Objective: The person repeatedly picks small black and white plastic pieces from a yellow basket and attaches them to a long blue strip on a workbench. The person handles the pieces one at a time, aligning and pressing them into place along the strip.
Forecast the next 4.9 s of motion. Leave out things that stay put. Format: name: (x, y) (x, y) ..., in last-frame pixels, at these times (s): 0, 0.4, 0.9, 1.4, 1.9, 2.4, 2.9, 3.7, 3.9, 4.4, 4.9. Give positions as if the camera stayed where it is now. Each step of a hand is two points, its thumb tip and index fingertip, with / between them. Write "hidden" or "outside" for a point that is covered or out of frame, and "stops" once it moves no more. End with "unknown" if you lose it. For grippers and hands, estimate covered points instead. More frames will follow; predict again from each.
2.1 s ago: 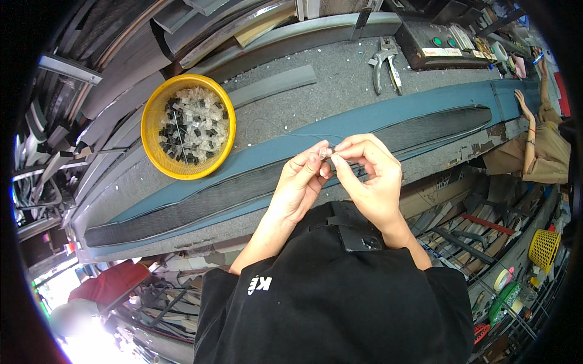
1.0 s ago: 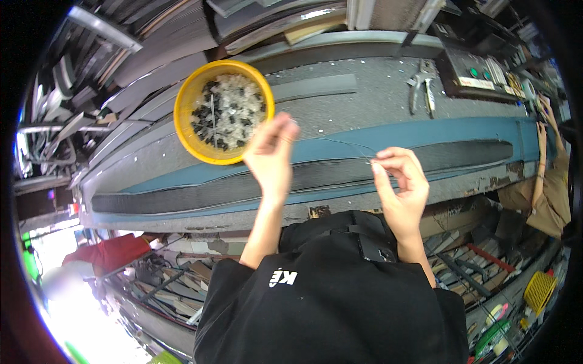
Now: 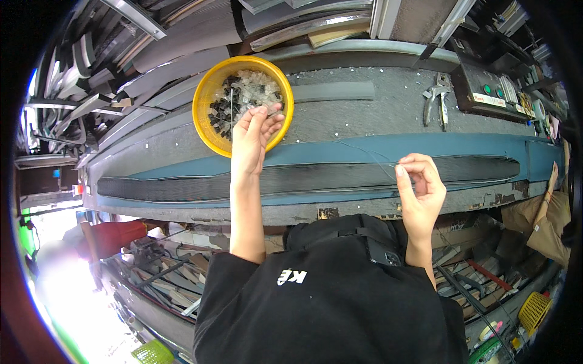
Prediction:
small clear plastic clip: (272, 110) (356, 143) (380, 155) (373, 154) (372, 152) (373, 153) (375, 161) stops
thin blue-gray cord: (369, 152) (367, 151) (363, 139) (365, 138) (360, 141) (353, 145) stops
left hand: (261, 109)/(268, 109) (343, 140)/(352, 143) (368, 157)/(372, 148) (362, 152)/(371, 146) (365, 160)/(367, 151) (368, 168)/(369, 158) (372, 172)/(370, 166) (370, 170)/(368, 165) (370, 171)/(367, 165) (370, 173)/(366, 167) (367, 172)/(363, 168)
right hand: (397, 170)/(400, 169) (380, 170)/(383, 168) (392, 158)/(388, 162) (388, 158)/(390, 158) (379, 164)/(382, 160) (380, 166)/(382, 164) (382, 169)/(384, 166) stops

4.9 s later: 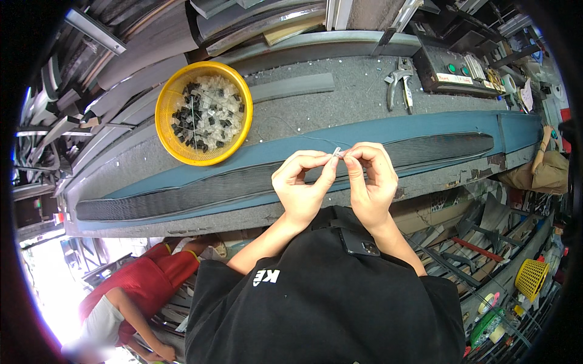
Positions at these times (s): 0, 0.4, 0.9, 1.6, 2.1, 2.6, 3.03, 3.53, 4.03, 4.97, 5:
thin blue-gray cord: (315, 138) (316, 139) (317, 139) (319, 140) (320, 140) (322, 139) (322, 139) (327, 140) (336, 144) (331, 147) (334, 148)
left hand: (332, 163)/(327, 159) (333, 163)/(328, 160) (333, 164)/(328, 158) (337, 163)/(335, 156) (337, 163)/(335, 157) (337, 166)/(335, 159) (340, 167)/(333, 161) (332, 165)/(332, 157) (327, 157)/(325, 152) (335, 182)/(339, 172) (332, 180)/(336, 170)
right hand: (345, 158)/(349, 155) (345, 158)/(348, 156) (346, 158)/(349, 156) (348, 157)/(352, 155) (347, 157)/(352, 156) (346, 159)/(352, 157) (347, 163)/(350, 159) (344, 159)/(339, 156) (341, 159)/(337, 152) (346, 165)/(344, 176) (345, 167)/(345, 178)

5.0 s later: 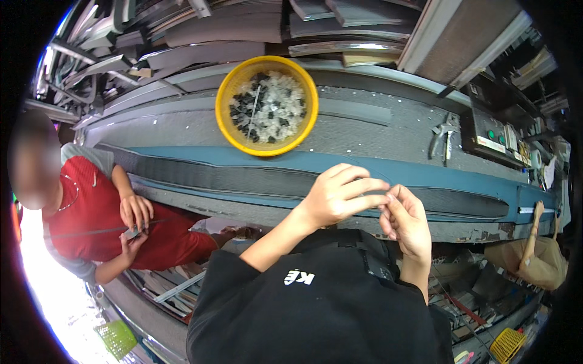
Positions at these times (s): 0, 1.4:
left hand: (375, 205)/(382, 196) (315, 185)/(313, 180)
right hand: (389, 196)/(385, 206) (331, 192)/(332, 189)

